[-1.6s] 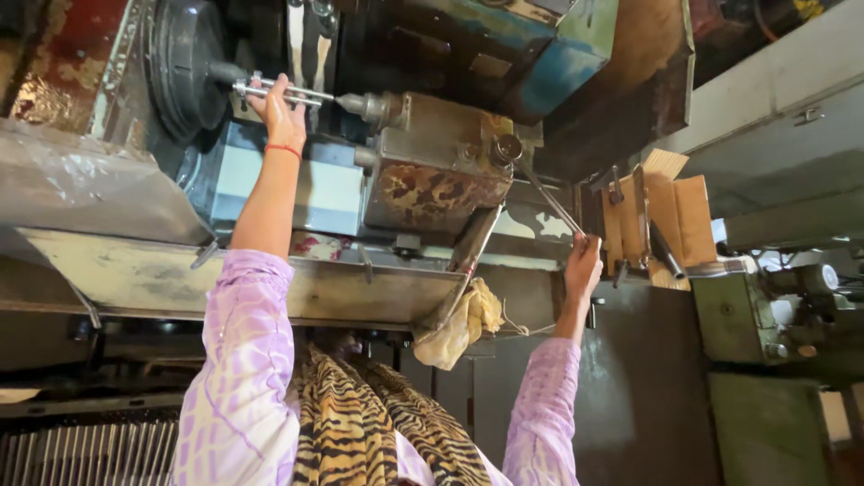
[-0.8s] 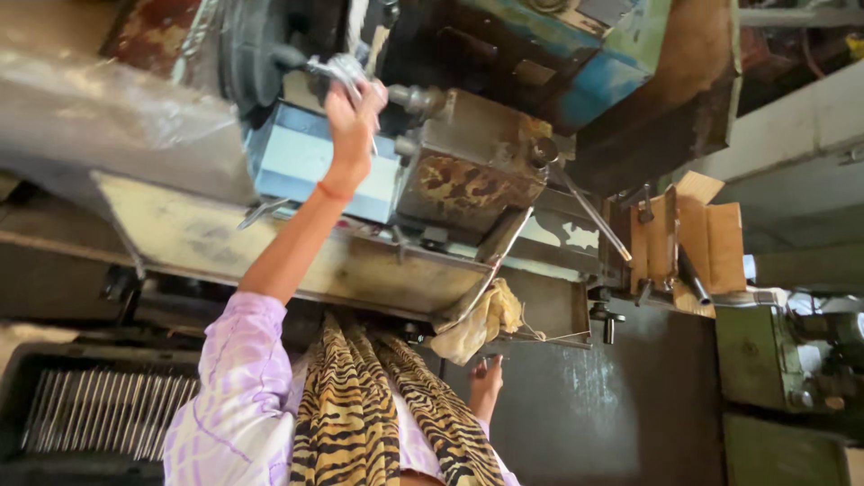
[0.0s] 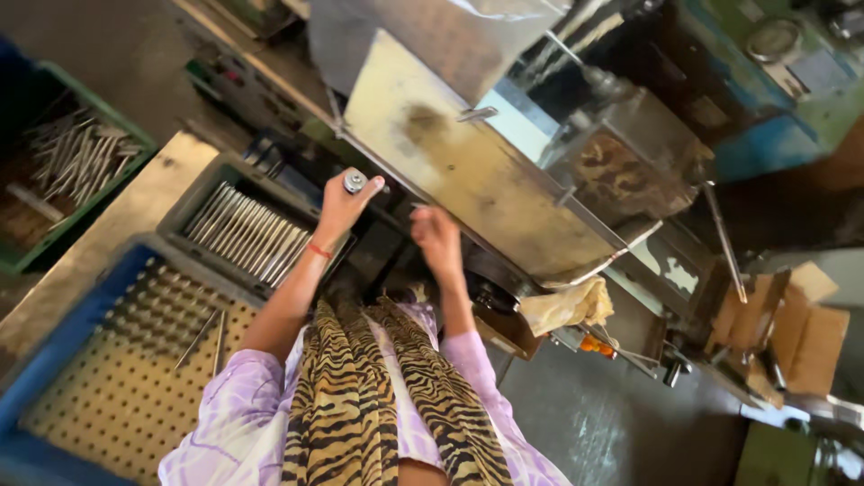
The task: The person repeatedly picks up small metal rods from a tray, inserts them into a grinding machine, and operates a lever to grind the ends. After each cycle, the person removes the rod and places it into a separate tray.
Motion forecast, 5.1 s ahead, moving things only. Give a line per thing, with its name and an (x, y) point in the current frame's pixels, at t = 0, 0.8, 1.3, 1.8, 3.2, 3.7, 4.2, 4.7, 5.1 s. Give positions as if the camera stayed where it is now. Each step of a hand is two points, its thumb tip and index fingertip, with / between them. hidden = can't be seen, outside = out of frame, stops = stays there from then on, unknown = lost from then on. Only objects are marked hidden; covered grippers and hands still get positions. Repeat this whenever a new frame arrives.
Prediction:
steel ring clamp with tail: (354, 180) (247, 215) (355, 176) (412, 265) (382, 271) (336, 241) (343, 262) (338, 246) (344, 260)
small steel rod: hidden hidden hidden hidden hidden (322, 271) (314, 287) (307, 303) (306, 307)
small dark tightening key: hidden hidden hidden hidden hidden hidden (368, 264) (373, 258) (387, 267)
left hand: (379, 177)/(361, 194) (267, 186)/(263, 216) (278, 237)/(281, 230) (275, 291)/(267, 295) (249, 320)/(243, 331) (336, 261)/(334, 230) (347, 281)/(340, 261) (353, 252)/(353, 248) (369, 269)/(360, 257)
right hand: (418, 214)/(414, 214) (288, 207)/(288, 190) (384, 197)/(389, 189) (428, 278)/(431, 273) (400, 285)/(402, 276) (367, 254)/(365, 243) (385, 258)/(372, 265) (371, 259)/(380, 255) (391, 270)/(395, 258)

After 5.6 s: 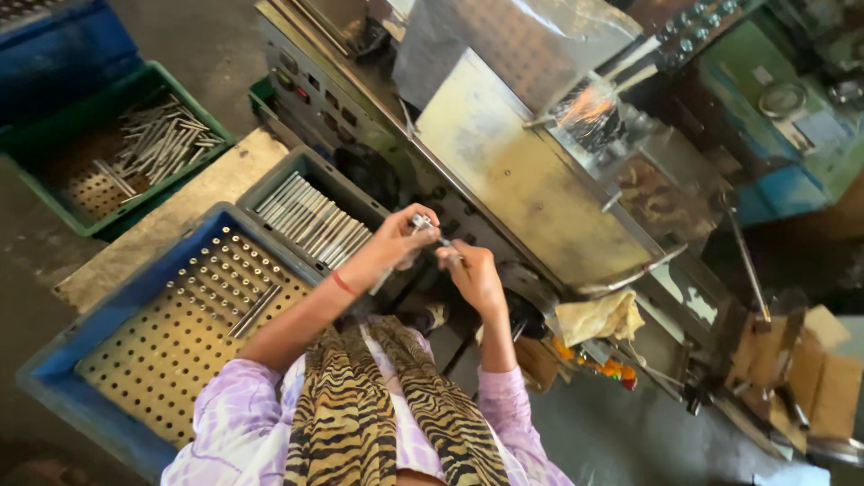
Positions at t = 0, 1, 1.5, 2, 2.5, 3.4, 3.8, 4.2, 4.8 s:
long steel lever handle: (749, 266) (749, 266) (749, 266) (749, 266) (724, 271) (723, 283) stops
steel ring clamp with tail: (421, 223) (429, 249) (367, 221) (571, 155) (574, 138) (578, 114) (571, 105) (568, 103) (590, 82)
steel ring clamp with tail: hidden hidden hidden hidden hidden hidden (571, 78) (567, 83) (601, 83)
small steel rod: hidden hidden hidden hidden hidden hidden (587, 99) (578, 105) (607, 112)
small steel rod: (385, 277) hidden hidden (535, 191) (576, 141) (573, 145) (576, 136) (576, 128) (599, 112)
small dark tightening key: (447, 246) (449, 280) (541, 294) (692, 280) hidden hidden hidden hidden hidden
left hand: (436, 234)/(433, 227) (445, 255)/(442, 252) (375, 229)/(368, 219) (580, 162)/(577, 159) (599, 95)/(592, 92) (599, 94)/(593, 96) (592, 90)/(588, 91) (588, 91)/(581, 84) (617, 88)/(603, 78)
right hand: (445, 252)/(448, 260) (451, 291)/(448, 296) (530, 277)/(530, 284) (688, 260)/(682, 280) (758, 300)/(749, 317) (760, 309)/(737, 327) (759, 307)/(739, 325) (748, 314)/(728, 332) (763, 311)/(744, 328)

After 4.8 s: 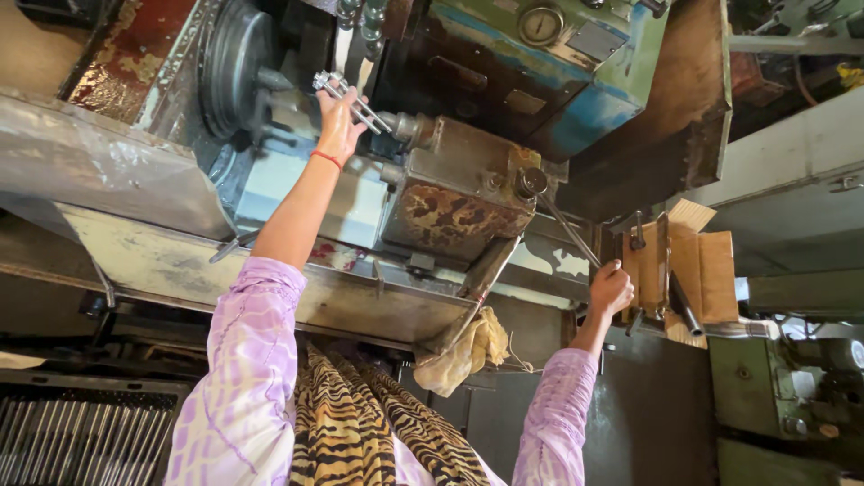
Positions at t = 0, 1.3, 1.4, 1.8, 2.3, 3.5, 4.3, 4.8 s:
steel ring clamp with tail: (325, 84) (299, 91) (299, 91) (300, 92) (300, 92) (297, 92) (293, 94) hidden
steel ring clamp with tail: (337, 81) (287, 95) (287, 96) (285, 97) (284, 97) (280, 99) (246, 231) (183, 306)
small steel rod: (367, 109) (327, 108) (327, 109) (326, 108) (325, 108) (324, 111) (257, 268) (198, 335)
small steel rod: (358, 113) (338, 106) (338, 105) (340, 105) (339, 105) (337, 107) (334, 99) (334, 99)
small metal measuring gauge: (378, 277) (378, 277) (378, 277) (378, 277) (378, 277) (378, 277) (378, 277) (365, 264)
left hand: (358, 79)/(340, 69) (330, 80)/(296, 71) (329, 77)/(295, 67) (324, 73)/(293, 68) (325, 75)/(292, 71) (320, 75)/(293, 74) (276, 233)/(269, 251) (173, 289)/(189, 296)
right hand: (619, 251)/(612, 270) (601, 274)/(603, 285) (590, 284)/(605, 280) (597, 266)/(607, 284) (591, 282)/(609, 283) (582, 297)/(611, 281) (504, 363)/(500, 361) (380, 221)/(393, 234)

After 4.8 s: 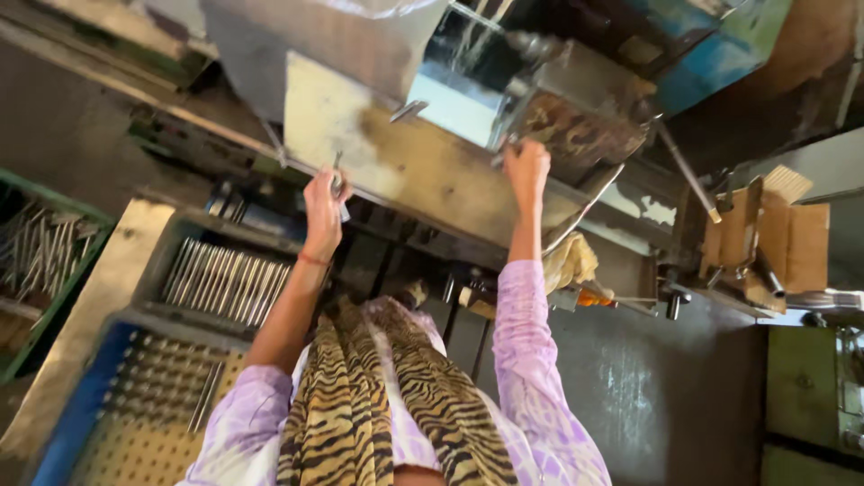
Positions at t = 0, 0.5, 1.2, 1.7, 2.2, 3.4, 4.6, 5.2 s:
steel ring clamp with tail: (336, 181) (334, 237) (364, 239) (419, 249) (354, 218) (277, 285) (372, 249) (356, 265)
small steel rod: (343, 209) (361, 240) (399, 243) (443, 256) (394, 221) hidden (246, 287) (246, 287)
small steel rod: hidden hidden hidden hidden hidden (194, 398) (194, 398) (199, 353)
small metal measuring gauge: (505, 151) (369, 259) (425, 277) (468, 264) (523, 224) (545, 172) stops
left hand: (332, 164)/(340, 175) (334, 214)/(335, 203) (357, 206)/(360, 202) (414, 253)/(430, 240) (340, 193)/(345, 189) (296, 263)/(277, 285) (217, 398)/(203, 389) (228, 353)/(240, 360)
right hand: (502, 133)/(509, 150) (369, 240)/(373, 248) (426, 258)/(421, 261) (459, 242)/(459, 261) (520, 197)/(504, 214) (316, 249)/(311, 261) (396, 256)/(397, 250) (379, 270)/(379, 264)

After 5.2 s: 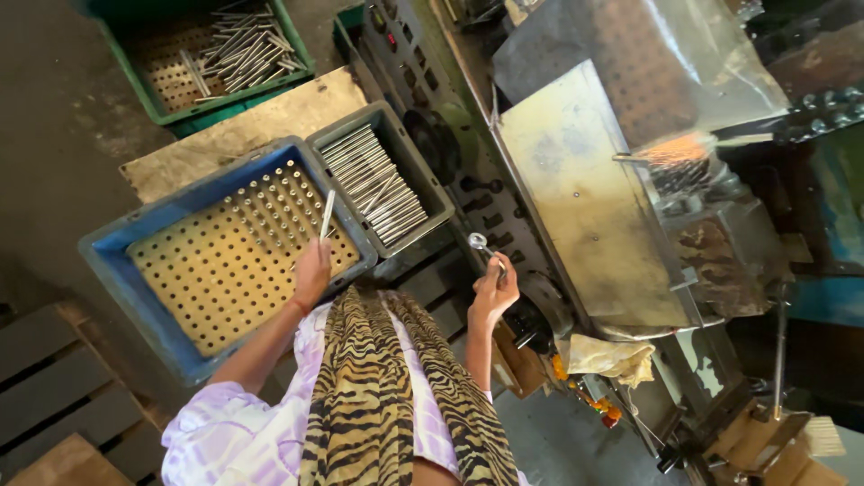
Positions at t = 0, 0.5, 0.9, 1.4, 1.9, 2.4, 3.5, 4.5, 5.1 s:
long steel lever handle: (780, 359) (780, 359) (780, 359) (780, 359) (780, 359) (780, 359) (780, 359) (757, 367) (763, 363)
steel ring clamp with tail: hidden hidden hidden hidden hidden hidden hidden (670, 113) (663, 131)
steel ring clamp with tail: (478, 242) (498, 225) (507, 250) (546, 264) (573, 319) (595, 301) (634, 252) (661, 136) (652, 148)
small steel rod: hidden hidden hidden hidden hidden hidden hidden (680, 139) (663, 157)
small steel rod: (327, 216) (476, 230) (487, 258) (502, 294) (527, 309) (554, 326) hidden (659, 168) (655, 180)
small dark tightening key: hidden hidden (522, 271) (558, 296) (585, 350) (596, 330) hidden hidden hidden
left hand: (331, 232)/(330, 244) (477, 235)/(478, 220) (518, 266)/(527, 244) (558, 284)/(555, 278) (587, 343)/(590, 328) (607, 322)/(608, 315) (651, 262)/(663, 251) (695, 138)/(689, 118) (687, 147)/(686, 139)
right hand: (494, 259)/(494, 254) (521, 253)/(517, 244) (536, 282)/(527, 270) (562, 305)/(559, 307) (592, 359)/(592, 349) (592, 333)/(589, 336) (657, 343)/(637, 349) (767, 404)/(744, 414) (774, 410)/(752, 415)

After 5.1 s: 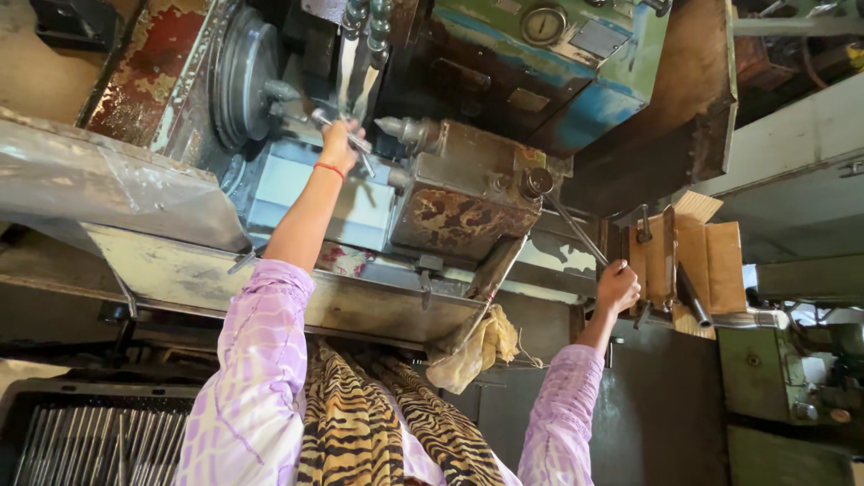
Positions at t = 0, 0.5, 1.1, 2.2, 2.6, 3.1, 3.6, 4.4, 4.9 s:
steel ring clamp with tail: (321, 117) (297, 109) (294, 109) (302, 149) (319, 269) (315, 309) (342, 328) (215, 356) (203, 386)
steel ring clamp with tail: (337, 132) (316, 104) (309, 96) (303, 97) (303, 97) (303, 97) hidden hidden hidden
small steel rod: (348, 136) (337, 123) (332, 117) (320, 199) (326, 292) (346, 307) (373, 341) (270, 366) (228, 419)
small steel rod: (365, 161) (352, 121) (347, 111) (342, 111) (342, 111) (342, 111) hidden hidden hidden
small metal measuring gauge: (427, 286) (427, 286) (427, 286) (427, 286) (427, 286) (369, 325) (385, 395) (447, 295) (433, 296)
left hand: (357, 110)/(350, 102) (348, 103)/(318, 89) (335, 93)/(306, 83) (326, 157)/(332, 173) (311, 251)/(330, 271) (315, 270)/(318, 269) (340, 308)/(343, 296) (231, 341)/(236, 349) (224, 368)/(226, 389)
right hand: (625, 252)/(618, 266) (628, 253)/(618, 265) (619, 261)/(613, 272) (483, 372)/(482, 373) (487, 297)/(491, 294) (371, 307)/(379, 314) (384, 358)/(384, 355) (444, 267)/(448, 272) (315, 342)/(314, 347)

